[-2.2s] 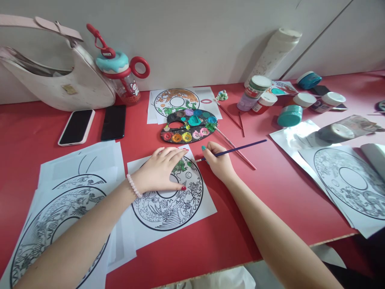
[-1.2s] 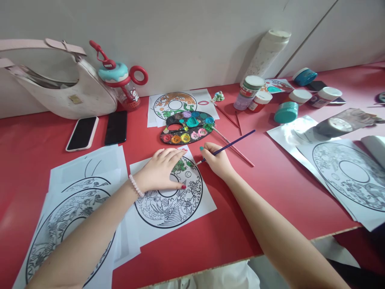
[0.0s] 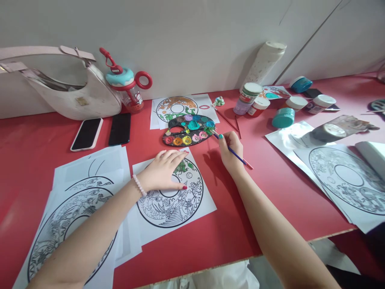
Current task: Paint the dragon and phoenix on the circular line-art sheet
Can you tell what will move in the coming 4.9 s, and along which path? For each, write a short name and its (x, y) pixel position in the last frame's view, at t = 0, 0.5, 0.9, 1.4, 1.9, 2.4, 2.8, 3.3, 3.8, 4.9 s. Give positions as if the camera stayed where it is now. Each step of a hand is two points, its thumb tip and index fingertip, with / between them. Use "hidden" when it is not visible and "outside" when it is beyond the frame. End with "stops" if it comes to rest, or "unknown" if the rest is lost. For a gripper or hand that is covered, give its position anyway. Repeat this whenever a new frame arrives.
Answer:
dark blue paintbrush: (230, 149) (235, 159) (228, 162) (228, 162) (228, 162) (236, 149) (236, 148) (234, 156) (231, 157) (232, 159)
right hand: (219, 137)/(221, 141) (210, 147)/(218, 162) (203, 152)/(214, 166) (205, 153)/(215, 165) (205, 153)/(215, 165) (223, 137)/(226, 143) (221, 135)/(225, 142) (215, 144)/(220, 160) (209, 148)/(217, 163) (210, 149)/(216, 165)

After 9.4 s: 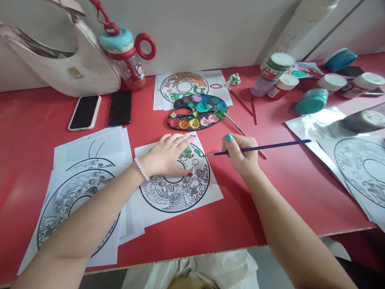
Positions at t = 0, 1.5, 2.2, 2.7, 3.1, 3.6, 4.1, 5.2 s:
dark blue paintbrush: (255, 149) (258, 135) (247, 138) (234, 138) (240, 136) (254, 127) (257, 128) (257, 134)
left hand: (193, 174)/(193, 137) (191, 175)/(194, 139) (140, 187)/(140, 153) (139, 183)/(139, 152) (137, 178)/(139, 152) (131, 170)/(136, 153) (130, 168)/(136, 152) (128, 168)/(137, 154)
right hand: (227, 135)/(229, 155) (243, 117)/(234, 130) (233, 121)/(231, 133) (225, 126)/(223, 123) (226, 129)/(224, 120) (240, 120)/(235, 117) (242, 119)/(235, 117) (238, 124)/(238, 126)

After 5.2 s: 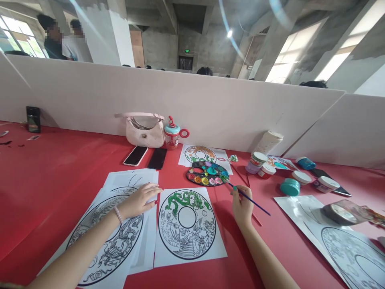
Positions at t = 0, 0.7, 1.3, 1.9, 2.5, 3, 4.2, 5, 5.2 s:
dark blue paintbrush: (248, 198) (228, 202) (231, 207) (228, 208) (227, 208) (227, 208) (227, 208) (226, 209) (230, 209)
left hand: (154, 201)/(164, 191) (153, 199)/(162, 194) (155, 201)/(162, 200) stops
right hand: (235, 188)/(235, 190) (227, 193)/(224, 200) (229, 195)/(228, 210) (224, 197)/(224, 211) (221, 197)/(222, 211) (221, 197)/(222, 211) (222, 198)/(224, 211) (220, 199)/(222, 211) (224, 197)/(225, 211)

